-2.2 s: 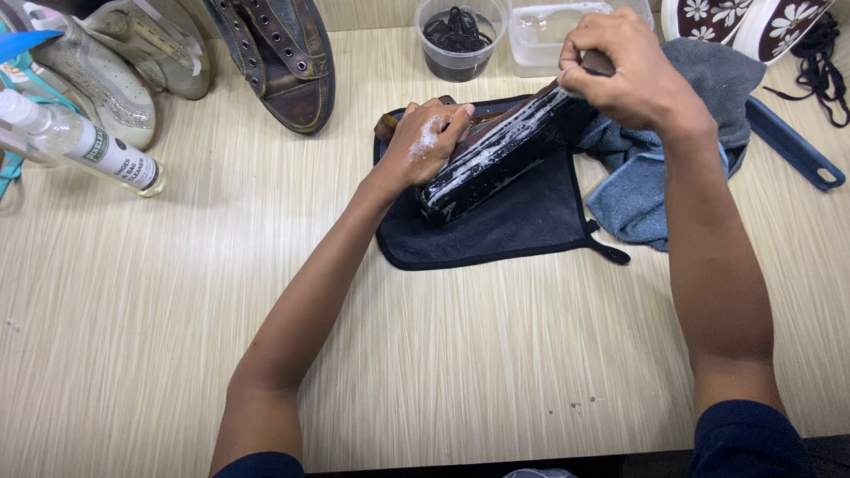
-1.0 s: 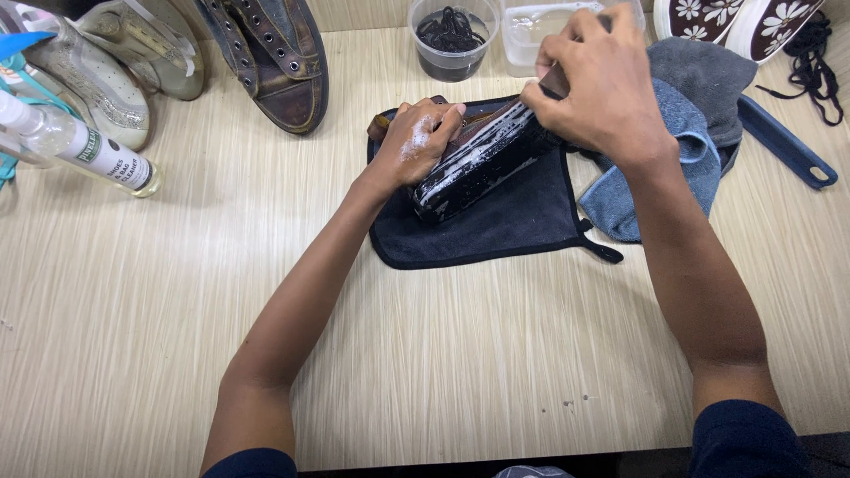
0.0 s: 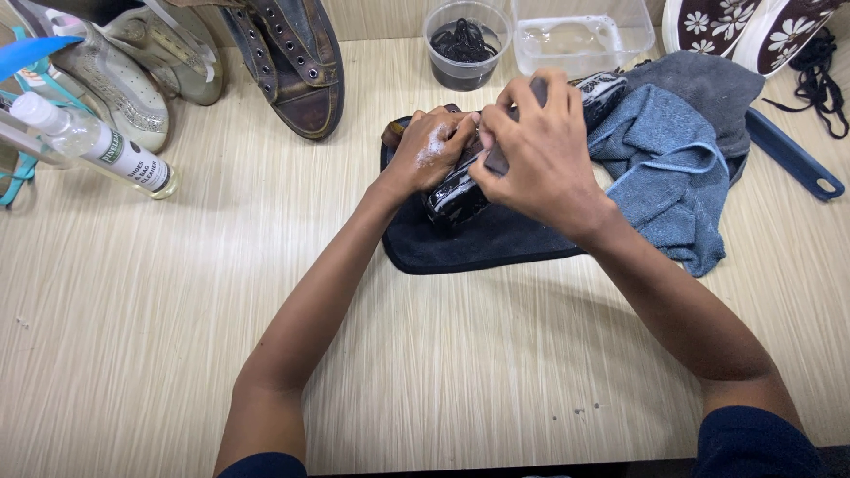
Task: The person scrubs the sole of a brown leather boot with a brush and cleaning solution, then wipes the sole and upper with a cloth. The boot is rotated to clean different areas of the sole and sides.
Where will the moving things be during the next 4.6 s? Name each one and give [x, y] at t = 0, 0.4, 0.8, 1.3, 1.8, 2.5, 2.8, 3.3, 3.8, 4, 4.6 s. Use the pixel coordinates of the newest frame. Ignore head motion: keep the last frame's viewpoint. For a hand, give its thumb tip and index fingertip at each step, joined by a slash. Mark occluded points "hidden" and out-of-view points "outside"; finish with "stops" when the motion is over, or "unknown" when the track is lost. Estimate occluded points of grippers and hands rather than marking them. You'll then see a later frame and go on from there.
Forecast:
wooden shoe brush: [515, 127] [577, 83] [621, 57] [604, 79] [566, 81] [515, 128] [472, 169] [523, 125] [485, 166] [553, 108] [468, 171]
brown leather boot with black sole: [502, 150] [499, 153] [505, 157] [503, 158] [501, 158] [499, 155] [529, 136] [500, 155] [521, 138] [499, 158] [525, 140]
left hand: [478, 115]/[473, 151] [476, 114]/[458, 149] [478, 116]/[459, 151] [476, 116]/[457, 152] [474, 115]/[455, 150] [475, 118]/[459, 150] [476, 127]/[466, 152] [481, 122]/[467, 151] [486, 129]/[469, 151] [484, 128]/[469, 151] [486, 135]/[468, 150]
right hand: [479, 157]/[496, 137] [550, 109]/[561, 89] [590, 47]/[602, 65] [570, 79]/[583, 88] [527, 85]/[556, 83] [476, 142]/[494, 130] [439, 186]/[456, 173] [479, 137]/[505, 131] [441, 191]/[470, 184] [494, 132]/[522, 128] [412, 190]/[441, 177]

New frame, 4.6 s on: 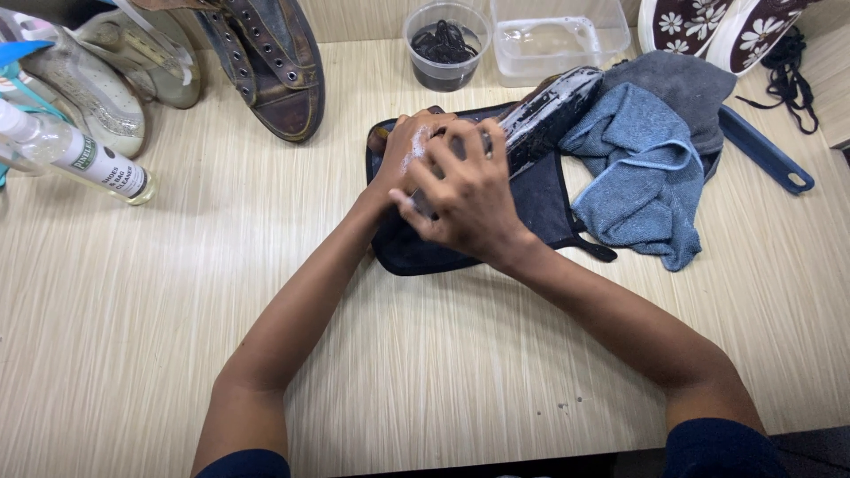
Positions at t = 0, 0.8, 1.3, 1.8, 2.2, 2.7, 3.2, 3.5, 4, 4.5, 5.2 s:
wooden shoe brush: [449, 173] [424, 213] [455, 195] [529, 121] [496, 140] [507, 140] [502, 130] [495, 135] [572, 72] [528, 115] [538, 93]
brown leather boot with black sole: [505, 141] [496, 148] [498, 143] [488, 153] stops
left hand: [466, 136]/[449, 152] [463, 124]/[446, 147] stops
right hand: [393, 193]/[422, 179] [388, 233]/[389, 227] [409, 243]/[422, 204] [483, 149]/[506, 117] [440, 161]/[463, 143] [461, 165]/[484, 144] [458, 149]/[471, 126] [452, 158]/[461, 144] [526, 79]/[542, 79] [483, 143]/[493, 135] [499, 115]/[507, 100]

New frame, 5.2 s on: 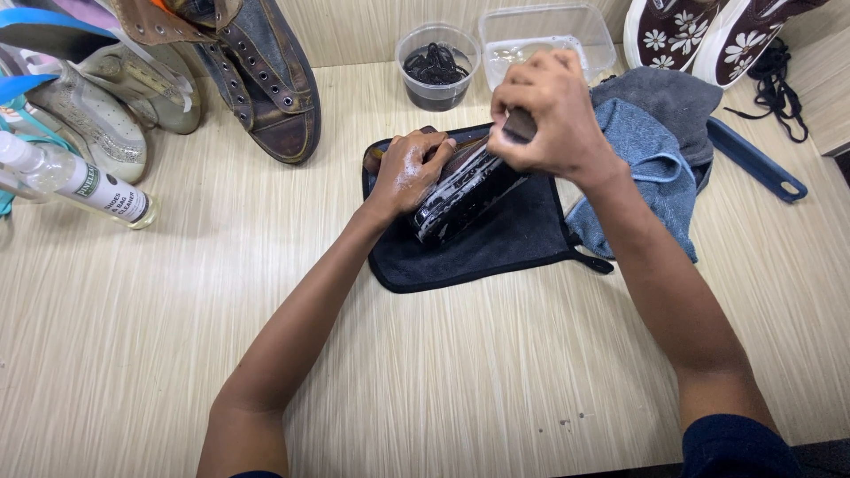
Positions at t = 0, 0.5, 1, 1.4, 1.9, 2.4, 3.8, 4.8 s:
wooden shoe brush: [529, 112] [561, 86] [566, 87] [575, 81] [569, 84] [558, 100] [575, 78] [567, 104]
right hand: [491, 133]/[499, 118] [511, 101]/[531, 88] [532, 98]/[543, 94] [536, 91]/[554, 83] [539, 95]/[550, 90] [523, 119]/[532, 112] [542, 83]/[554, 78] [535, 120]/[552, 112]

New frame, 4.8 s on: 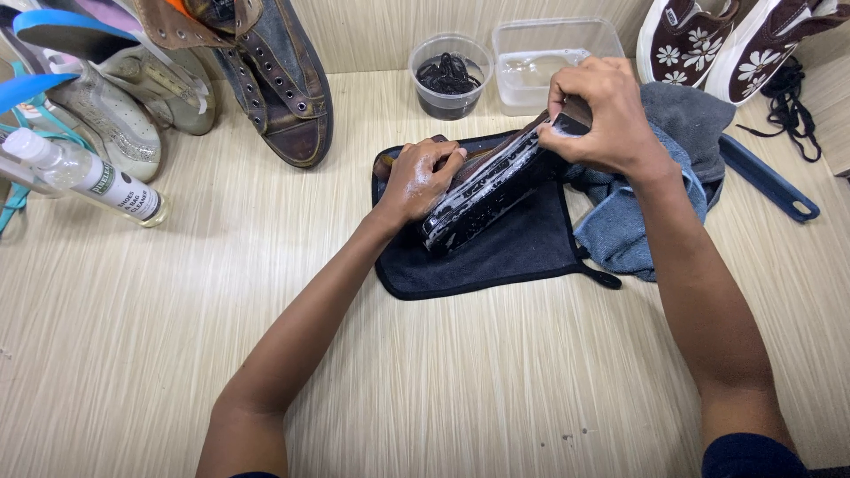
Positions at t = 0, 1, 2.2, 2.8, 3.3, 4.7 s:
wooden shoe brush: [576, 113] [595, 87] [571, 95] [572, 98] [572, 96] [598, 80]
right hand: [544, 128]/[561, 120] [547, 86]/[564, 74] [540, 102]/[543, 105] [543, 105]/[548, 101] [537, 112]/[547, 105] [566, 79]/[575, 84]

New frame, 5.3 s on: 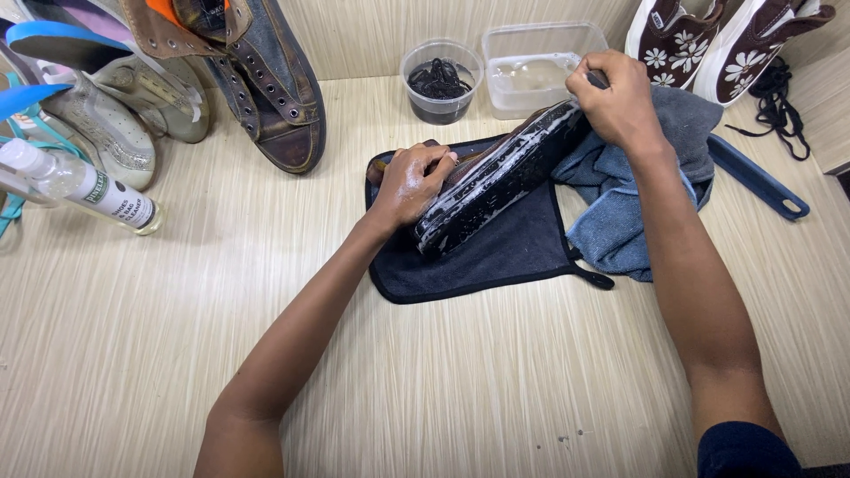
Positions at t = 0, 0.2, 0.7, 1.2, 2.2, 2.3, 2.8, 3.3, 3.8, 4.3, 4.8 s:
wooden shoe brush: [600, 81] [602, 96] [600, 82] [576, 87] [570, 90] [564, 94] [564, 97] [561, 97] [559, 97] [535, 119] [530, 127]
right hand: [573, 77]/[580, 96] [589, 83]/[581, 94] [564, 86]/[578, 80] [544, 90]/[554, 95] [534, 98]/[550, 92] [522, 116]/[539, 103] [533, 108]/[539, 105] [517, 122]/[538, 108] [520, 114]/[533, 96] [498, 150]/[516, 137] [488, 146]/[511, 132]

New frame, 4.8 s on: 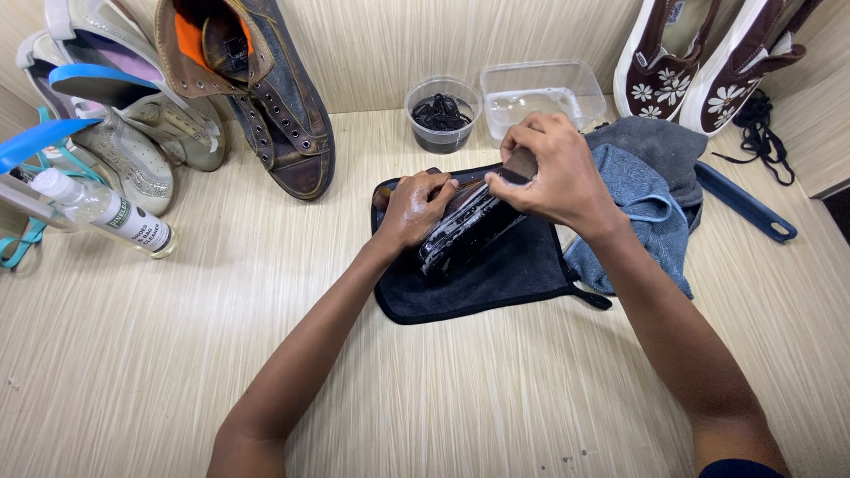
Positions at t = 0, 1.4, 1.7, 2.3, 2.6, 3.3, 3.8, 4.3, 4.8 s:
wooden shoe brush: [526, 159] [515, 167] [506, 173] [508, 172] [515, 164] [503, 174] [488, 197] [500, 170] [536, 63]
right hand: [487, 177]/[509, 164] [482, 188]/[500, 182] [468, 200]/[485, 195] [473, 195]/[490, 191] [481, 182]/[500, 177] [456, 198]/[473, 192] [463, 206]/[478, 196] [472, 190]/[491, 167] [518, 66]/[552, 47]

